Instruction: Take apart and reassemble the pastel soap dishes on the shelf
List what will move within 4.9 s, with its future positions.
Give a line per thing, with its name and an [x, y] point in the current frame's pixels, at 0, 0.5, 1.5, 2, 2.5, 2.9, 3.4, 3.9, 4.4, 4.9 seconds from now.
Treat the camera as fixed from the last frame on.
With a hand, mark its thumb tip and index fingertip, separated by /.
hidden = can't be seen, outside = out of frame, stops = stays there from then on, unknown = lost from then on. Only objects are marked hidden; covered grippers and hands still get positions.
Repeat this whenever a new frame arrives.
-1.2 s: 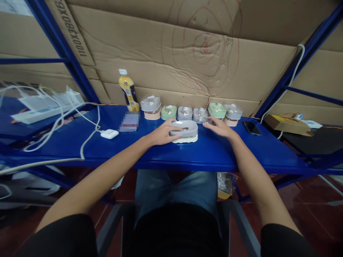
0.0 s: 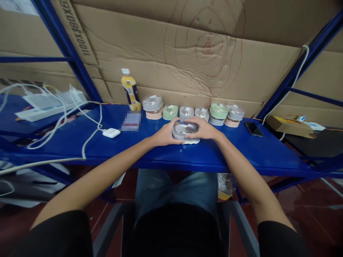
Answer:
gray slotted soap dish body: [185, 133] [185, 134] [204, 108] [204, 111] stops
clear soap dish lid: [186, 128] [186, 129] [204, 104] stops
green slotted soap dish body: [170, 114] [170, 114] [170, 114] [174, 114] [178, 129] [188, 134] [189, 132] [174, 123] [181, 122] [187, 134]
clear soap dish lid: [170, 109] [170, 109] [170, 109] [173, 116] [176, 124] [189, 129] [210, 124] [208, 129] [210, 126] [190, 128]
white soap dish base: hidden hidden hidden hidden hidden [194, 143] [188, 138] stops
left hand: [184, 143]/[182, 119] [184, 145]/[183, 119] [208, 111]/[197, 102] [180, 109]/[179, 105] [179, 134]/[175, 127] [187, 144]/[188, 119] [186, 138]/[187, 135] [175, 129]/[170, 124] [179, 129]/[176, 117] [186, 145]/[185, 119]
right hand: [185, 138]/[181, 123] [183, 139]/[178, 125] [226, 99]/[215, 108] [223, 101]/[213, 110] [206, 108]/[204, 114] [182, 143]/[182, 125] [204, 127]/[207, 122] [205, 137]/[206, 123] [205, 132]/[209, 121] [187, 139]/[184, 123]

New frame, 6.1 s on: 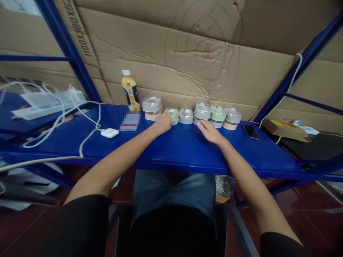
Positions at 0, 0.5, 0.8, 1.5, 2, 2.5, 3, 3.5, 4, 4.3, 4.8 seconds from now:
gray slotted soap dish body: [152, 106] [156, 106] [167, 100] [188, 137] [177, 124] [184, 129] [190, 137] [190, 137] [190, 140] [182, 109] [190, 110]
clear soap dish lid: [152, 101] [155, 101] [167, 95] [207, 122] [207, 128] [209, 124] [192, 132] [192, 132] [191, 135] [181, 105] [190, 105]
white soap dish base: hidden hidden hidden [190, 142] [190, 142] [190, 142] [190, 142] [190, 142] [194, 148] hidden hidden
left hand: [174, 122]/[168, 114] [160, 107]/[146, 97] [169, 108]/[160, 92] [184, 145]/[189, 130] [173, 128]/[173, 128] [180, 136]/[181, 129] [187, 148]/[187, 121] [189, 148]/[188, 119] [187, 150]/[190, 125] [183, 117]/[174, 103] [194, 109]/[184, 103]
right hand: [196, 123]/[193, 126] [194, 124]/[193, 129] [197, 121]/[196, 119] [198, 126]/[199, 118] [201, 133]/[205, 124] [201, 130]/[205, 119] [188, 143]/[183, 126] [188, 143]/[181, 128] [186, 147]/[180, 130] [215, 110]/[206, 112] [213, 111]/[205, 117]

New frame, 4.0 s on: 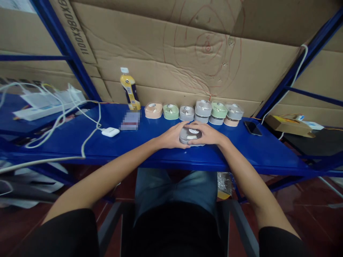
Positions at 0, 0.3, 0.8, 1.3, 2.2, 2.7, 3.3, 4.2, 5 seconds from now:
gray slotted soap dish body: [191, 137] [182, 106] [190, 107] [188, 108] stops
clear soap dish lid: [192, 132] [181, 102] [190, 102] stops
peach slotted soap dish body: [153, 113] [153, 113] [153, 113] [165, 120] [190, 135] [191, 133] [187, 125] [181, 117] [189, 132]
clear soap dish lid: [153, 107] [153, 107] [153, 107] [164, 114] [190, 130] [206, 119] [208, 120] [210, 124] [190, 127]
left hand: [189, 147]/[191, 123] [184, 114]/[174, 101] [195, 107]/[185, 101] unknown
right hand: [187, 145]/[181, 128] [216, 107]/[207, 109] [214, 108]/[206, 114] [213, 109]/[207, 115] [186, 145]/[184, 124] [198, 125]/[202, 115] [201, 124]/[204, 117] [204, 129]/[209, 117] [189, 138]/[188, 116]

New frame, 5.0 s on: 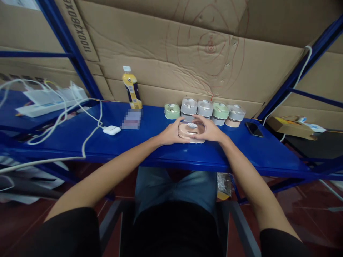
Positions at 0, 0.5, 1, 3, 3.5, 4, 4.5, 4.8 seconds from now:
gray slotted soap dish body: [205, 109] [205, 109] [205, 109] [191, 109] [185, 108] stops
clear soap dish lid: [205, 104] [205, 104] [205, 104] [192, 103] [185, 101] stops
green slotted soap dish body: [172, 113] [172, 113] [172, 113] [159, 114] [153, 114] stops
gray slotted soap dish body: [189, 108] [189, 108] [189, 108] [175, 107] [169, 106] stops
clear soap dish lid: [189, 102] [189, 102] [189, 102] [175, 101] [169, 100] stops
peach slotted soap dish body: [190, 132] [191, 132] [192, 132] [160, 105] [153, 104] stops
clear soap dish lid: [192, 127] [192, 127] [192, 127] [159, 99] [153, 98] stops
gray slotted soap dish body: [236, 114] [236, 114] [236, 114] [222, 112] [216, 110] [204, 109] [188, 133] [189, 134]
clear soap dish lid: [237, 109] [237, 109] [237, 109] [222, 107] [217, 105] [205, 102] [188, 128] [204, 121]
gray lidded soap dish: [188, 116] [188, 116] [188, 116] [174, 116] [168, 116] stops
green lidded soap dish: [221, 111] [221, 111] [221, 111] [207, 108] [201, 108] stops
gray lidded soap dish: [218, 121] [218, 121] [218, 121] [205, 120] [199, 119] stops
peach lidded soap dish: [233, 123] [233, 123] [233, 123] [220, 121] [212, 120] [215, 116] stops
left hand: [190, 143]/[186, 118] [191, 142]/[188, 119] [191, 143]/[188, 120] [158, 99]/[154, 103] [152, 97]/[145, 98] [185, 118]/[182, 100] [189, 144]/[189, 119] [189, 143]/[190, 124]

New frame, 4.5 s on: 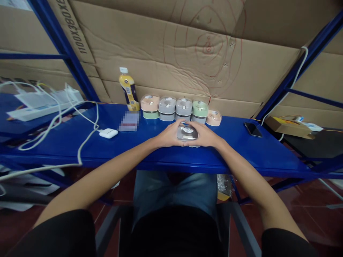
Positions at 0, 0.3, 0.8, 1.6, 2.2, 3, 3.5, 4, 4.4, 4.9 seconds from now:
gray slotted soap dish body: [187, 135] [188, 136] [179, 122] [169, 124] [185, 131] [187, 136] [186, 137] [186, 137] [227, 101] [215, 112]
clear soap dish lid: [188, 130] [203, 122] [205, 126] [208, 130] [213, 123] [188, 131] [186, 132] [186, 131] [229, 97] [215, 107]
left hand: [188, 146]/[188, 121] [188, 145]/[190, 125] [178, 128]/[177, 128] [168, 134]/[166, 115] [182, 142]/[182, 121] [185, 149]/[185, 121] [185, 148]/[184, 123] [182, 147]/[182, 122] [182, 137]/[181, 122] [182, 138]/[181, 123]
right hand: [185, 146]/[182, 123] [198, 131]/[198, 118] unknown

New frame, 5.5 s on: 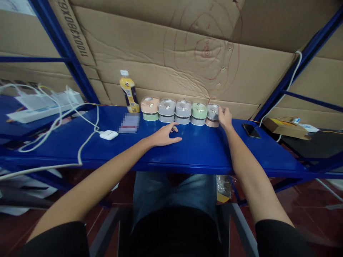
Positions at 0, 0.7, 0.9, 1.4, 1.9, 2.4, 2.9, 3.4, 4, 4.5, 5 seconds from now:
gray slotted soap dish body: [213, 114] [213, 114] [214, 114] [214, 113] [201, 121] [184, 133] [186, 137] [185, 132] [177, 126] [186, 136] [185, 136]
clear soap dish lid: [214, 108] [214, 108] [214, 108] [214, 108] [202, 116] [185, 127] [201, 123] [208, 128] [207, 129] [188, 130] [186, 132]
white soap dish base: hidden hidden hidden hidden hidden [185, 141] [189, 145] stops
left hand: [182, 139]/[181, 126] [181, 140]/[180, 126] [181, 140]/[180, 126] [181, 140]/[180, 127] [181, 138]/[180, 124] [182, 141]/[180, 122] [184, 148]/[186, 130] [182, 142]/[184, 135] [176, 133]/[175, 128] [185, 148]/[183, 123] [184, 149]/[181, 121]
right hand: [219, 107]/[222, 108] [216, 108]/[221, 113] [212, 110]/[221, 110] [209, 116]/[219, 108] unknown

